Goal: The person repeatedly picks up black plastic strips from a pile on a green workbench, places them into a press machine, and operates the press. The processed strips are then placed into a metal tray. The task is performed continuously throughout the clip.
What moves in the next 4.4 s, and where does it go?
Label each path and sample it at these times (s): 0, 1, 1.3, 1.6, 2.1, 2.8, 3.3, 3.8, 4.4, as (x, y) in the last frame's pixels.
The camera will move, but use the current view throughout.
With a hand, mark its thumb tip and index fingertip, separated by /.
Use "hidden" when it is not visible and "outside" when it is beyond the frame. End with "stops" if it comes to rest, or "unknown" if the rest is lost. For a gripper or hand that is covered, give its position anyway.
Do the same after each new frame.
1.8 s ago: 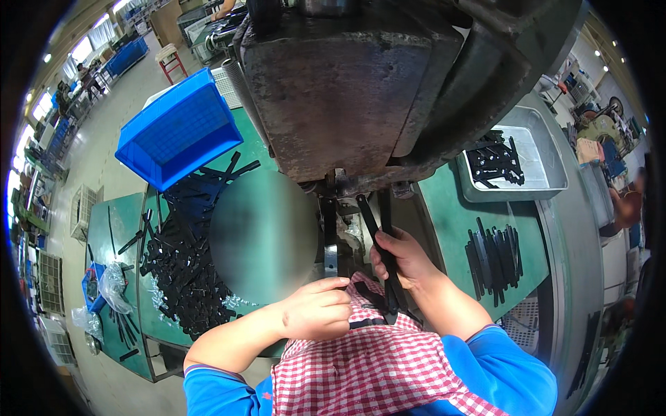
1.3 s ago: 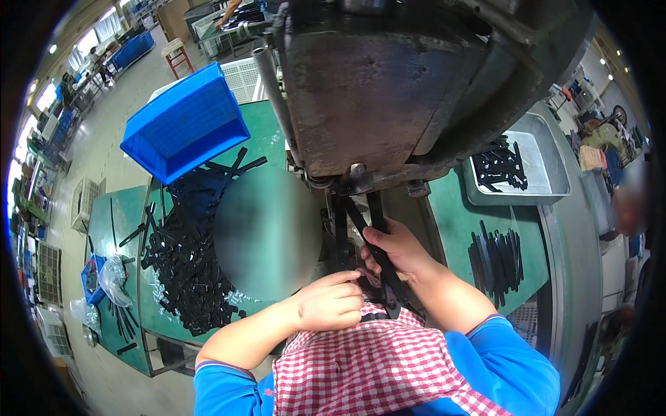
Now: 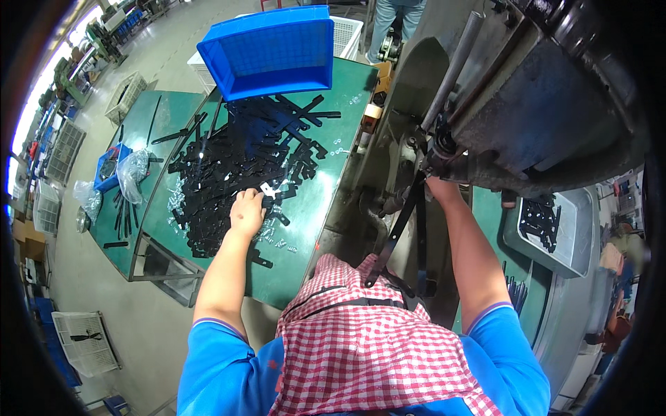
wide black strip: (396, 229) (400, 230) (400, 230) (400, 230) (410, 236) (413, 237) (411, 238) (409, 231) (391, 237)
narrow black strip: (421, 234) (421, 235) (421, 235) (421, 235) (422, 240) (416, 239) (413, 240) (411, 234) (401, 242)
narrow black strip: hidden hidden (458, 231) (436, 236) (434, 226) (438, 218) hidden hidden hidden
small black bracket: hidden (217, 187) (272, 185) (396, 171) (416, 181) hidden hidden hidden hidden
left hand: (264, 210)/(262, 196) (218, 186)/(212, 187) (273, 176)/(269, 178) (387, 163)/(389, 169) (414, 192)/(399, 195) (279, 212)/(276, 207) (288, 210)/(287, 202) (411, 186)/(411, 173) (400, 235)/(400, 233)
right hand: (424, 164)/(431, 157) (425, 190)/(431, 191) (454, 200)/(450, 197) (449, 186)/(439, 187) (439, 180)/(440, 177) (421, 175)/(429, 171) (419, 168)/(425, 165) (419, 163)/(419, 158) (419, 162)/(419, 155)

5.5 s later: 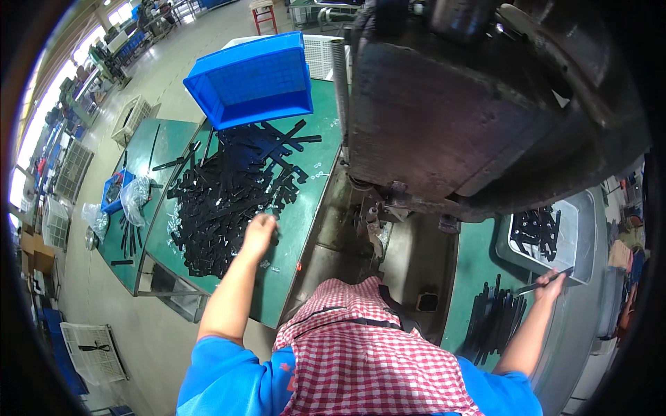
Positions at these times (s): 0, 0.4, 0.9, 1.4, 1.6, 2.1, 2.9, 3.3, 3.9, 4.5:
narrow black strip: (543, 281) (449, 276) (411, 261) (399, 260) (399, 256) (391, 255) (395, 262) (386, 255) stops
wide black strip: hidden hidden (292, 196) (329, 206) (322, 206) (334, 237) (346, 247) (340, 241) stops
narrow black strip: hidden hidden (426, 245) (414, 246) (413, 237) (402, 236) hidden hidden (409, 250) (397, 240)
left hand: (274, 220)/(275, 221) (236, 206)/(236, 202) (280, 190)/(290, 185) (326, 203)/(332, 197) (325, 201)/(331, 195) (329, 252)/(332, 230) (283, 184)/(283, 181) (299, 174)/(301, 170) (358, 215)/(355, 206) (357, 206)/(367, 187)
right hand: (563, 273)/(553, 267) (447, 282)/(442, 280) (415, 257)/(409, 265) (398, 252)/(396, 264) (397, 241)/(393, 254) (397, 243)/(392, 251) (412, 185)/(418, 176) (405, 215)/(410, 209) (399, 220)/(406, 203) (403, 194)/(403, 192)

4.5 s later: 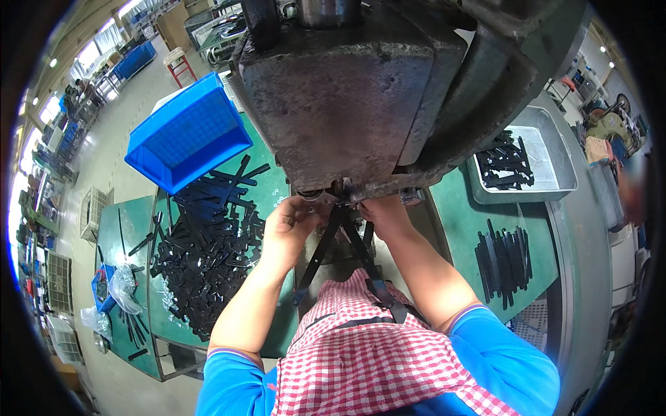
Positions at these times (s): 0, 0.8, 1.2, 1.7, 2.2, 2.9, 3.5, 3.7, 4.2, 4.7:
narrow black strip: (362, 255) (358, 270) (380, 261) hidden hidden hidden hidden hidden hidden hidden
wide black strip: (317, 256) (327, 272) (325, 268) hidden hidden hidden hidden hidden hidden hidden
narrow black strip: (368, 234) (382, 230) (388, 229) (491, 213) (396, 242) (388, 258) (391, 248) (385, 257) (369, 252) (376, 255)
wide black strip: hidden hidden hidden hidden hidden (193, 237) (323, 275) (321, 270) (328, 257) (337, 258)
left hand: (318, 220)/(319, 199) (335, 239)/(341, 248) (325, 246)/(343, 261) (322, 271)/(329, 272) (217, 251)/(204, 244) (203, 254)/(204, 252) (334, 227)/(344, 213) (337, 231)/(343, 220) (322, 280)/(327, 266) (265, 259)/(265, 248)
right hand: (356, 190)/(356, 188) (346, 198)/(346, 193) (383, 182)/(381, 186) (518, 174)/(504, 175) (395, 210)/(382, 230) (387, 221)/(376, 240) (384, 230)/(378, 242) (371, 238)/(368, 252) (365, 199)/(365, 198) (351, 186)/(352, 176)

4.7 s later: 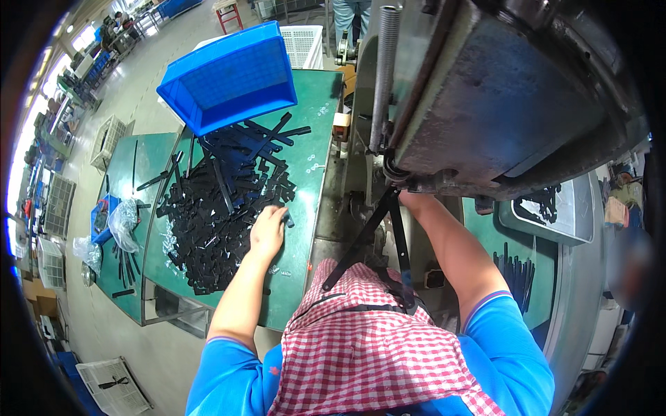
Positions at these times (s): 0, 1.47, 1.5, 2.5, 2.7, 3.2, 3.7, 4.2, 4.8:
narrow black strip: (401, 248) (402, 253) (402, 254) (400, 233) (400, 233) (400, 233) (400, 258) (404, 259) (549, 214)
wide black strip: (360, 240) (373, 247) (374, 248) (378, 247) (378, 247) (378, 247) (377, 253) (376, 256) (548, 209)
left hand: (284, 224)/(287, 212) (307, 212)/(316, 198) (294, 215)/(302, 202) (378, 269)/(375, 247) (377, 274)/(371, 256) (350, 215)/(366, 217) (388, 247)/(392, 252) (381, 254)/(388, 267) (428, 278)/(426, 262)
right hand: (393, 172)/(395, 162) (412, 171)/(416, 171) (411, 173)/(415, 173) (381, 256)/(384, 251) (383, 270)/(386, 260) (393, 198)/(400, 185) (399, 183)/(403, 172) (405, 189)/(400, 194) (538, 231)/(530, 227)

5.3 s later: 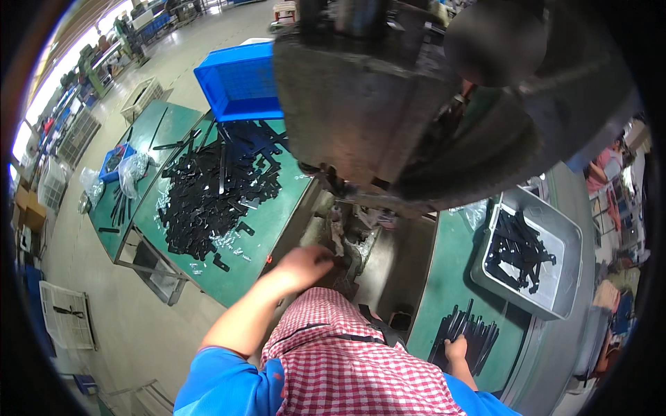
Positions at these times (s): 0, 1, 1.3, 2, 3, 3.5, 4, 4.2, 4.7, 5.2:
wide black strip: (222, 168) (275, 211) (307, 241) (318, 254) (325, 258) (321, 253) (321, 253) (320, 256) (323, 256) (325, 260)
narrow black strip: hidden (386, 270) (366, 265) (358, 260) (347, 263) (343, 260) (343, 260) (342, 261) stops
narrow black strip: hidden (398, 260) (385, 254) (384, 241) hidden hidden hidden (374, 251) (368, 235) hidden
small black bracket: hidden hidden hidden hidden (256, 196) (310, 201) (311, 203) (323, 210) hidden hidden
left hand: (327, 263)/(325, 253) (263, 224)/(259, 240) (306, 249)/(297, 266) (303, 283)/(299, 297) (251, 201)/(249, 196) (303, 206)/(301, 199) (306, 209)/(303, 200) (311, 221)/(313, 209) (305, 224)/(306, 206) (329, 199)/(332, 197)
right hand: (446, 342)/(457, 337) (388, 270)/(387, 268) (370, 268)/(371, 264) (377, 252)/(374, 255) (364, 212)/(378, 195) (339, 207)/(353, 187) (339, 207)/(346, 190) (355, 213)/(355, 209) (372, 192)/(370, 196) (358, 200)/(371, 179)

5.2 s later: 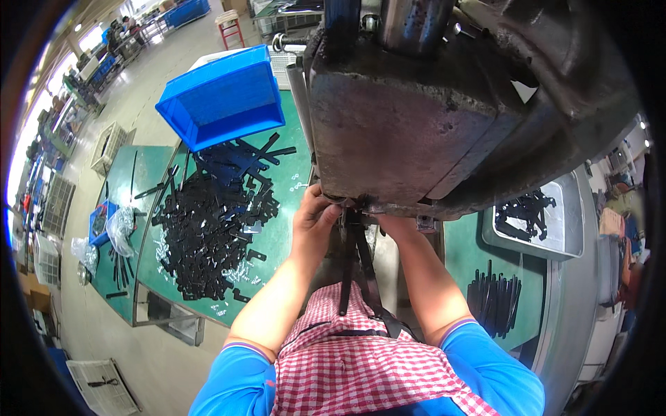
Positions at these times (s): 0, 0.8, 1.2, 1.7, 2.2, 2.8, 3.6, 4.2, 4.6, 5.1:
wide black strip: (348, 266) (364, 262) (356, 274) (405, 263) hidden hidden hidden hidden hidden hidden
narrow black strip: (367, 266) (366, 267) (373, 276) (409, 264) hidden hidden hidden hidden hidden hidden
narrow black strip: hidden hidden hidden hidden hidden hidden (385, 253) (379, 265) (370, 265) (352, 266)
wide black strip: hidden hidden hidden hidden hidden (275, 224) (306, 240) (337, 254) (335, 255) (318, 254)
left hand: (339, 208)/(341, 206) (351, 226)/(346, 208) (371, 266)/(370, 259) (326, 256)/(331, 246) (227, 198)/(216, 199) (288, 222)/(280, 216) (331, 232)/(329, 221) (240, 249)/(237, 238) (233, 231)/(231, 228) (347, 212)/(353, 203)
right hand: (364, 199)/(371, 175) (365, 197)/(369, 182) (364, 196)/(370, 176) (463, 195)/(454, 192) (501, 258)/(494, 255) (417, 238)/(414, 240) (373, 247)/(363, 222) (380, 191)/(380, 181) (398, 199)/(400, 181) (371, 220)/(373, 204)

